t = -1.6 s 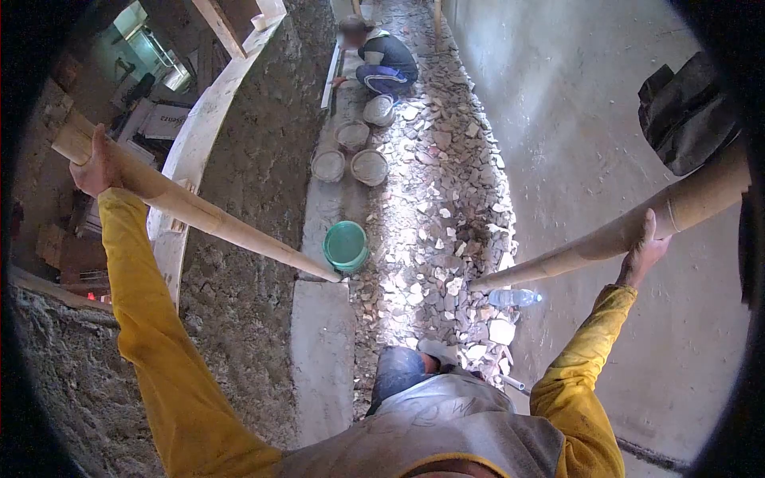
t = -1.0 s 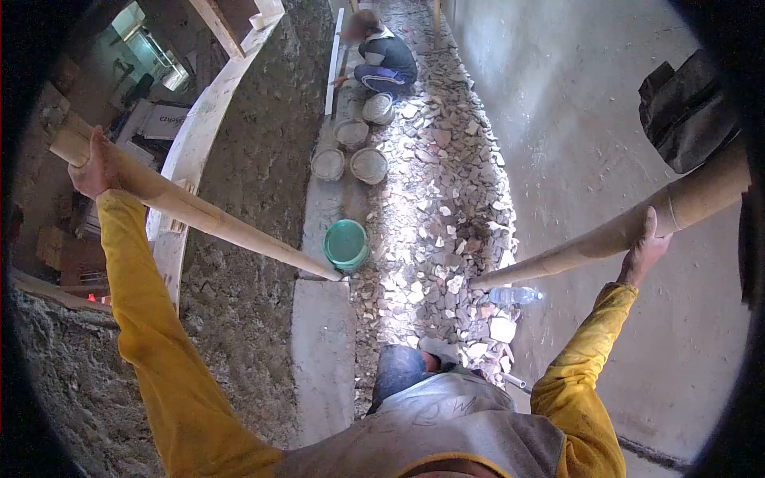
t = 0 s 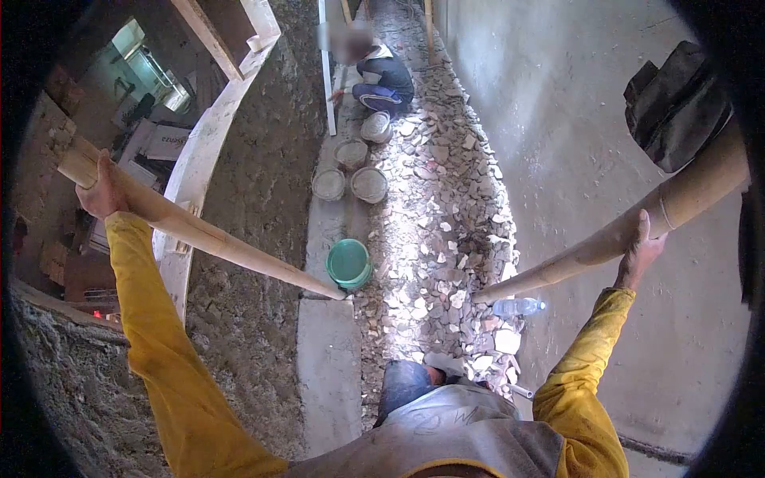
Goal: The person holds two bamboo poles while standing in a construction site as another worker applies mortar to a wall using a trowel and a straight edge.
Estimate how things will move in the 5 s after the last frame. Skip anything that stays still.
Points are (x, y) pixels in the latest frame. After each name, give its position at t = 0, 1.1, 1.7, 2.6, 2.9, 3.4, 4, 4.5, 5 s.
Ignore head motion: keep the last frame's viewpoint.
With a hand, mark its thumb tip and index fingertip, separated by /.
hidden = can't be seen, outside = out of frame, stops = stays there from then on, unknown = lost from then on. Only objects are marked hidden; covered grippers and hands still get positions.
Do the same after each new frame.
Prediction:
left hand: (104, 151)/(91, 168) (105, 153)/(93, 165) (471, 340)/(471, 317) unknown

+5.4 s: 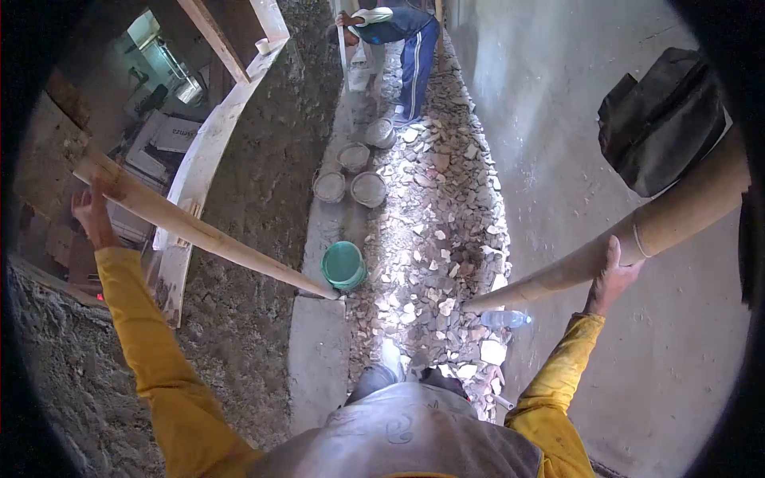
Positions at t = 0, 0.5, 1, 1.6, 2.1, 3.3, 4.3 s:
left hand: (97, 182)/(86, 187) (109, 147)/(86, 154) (104, 144)/(86, 158) (101, 146)/(86, 153) (97, 147)/(85, 159) stops

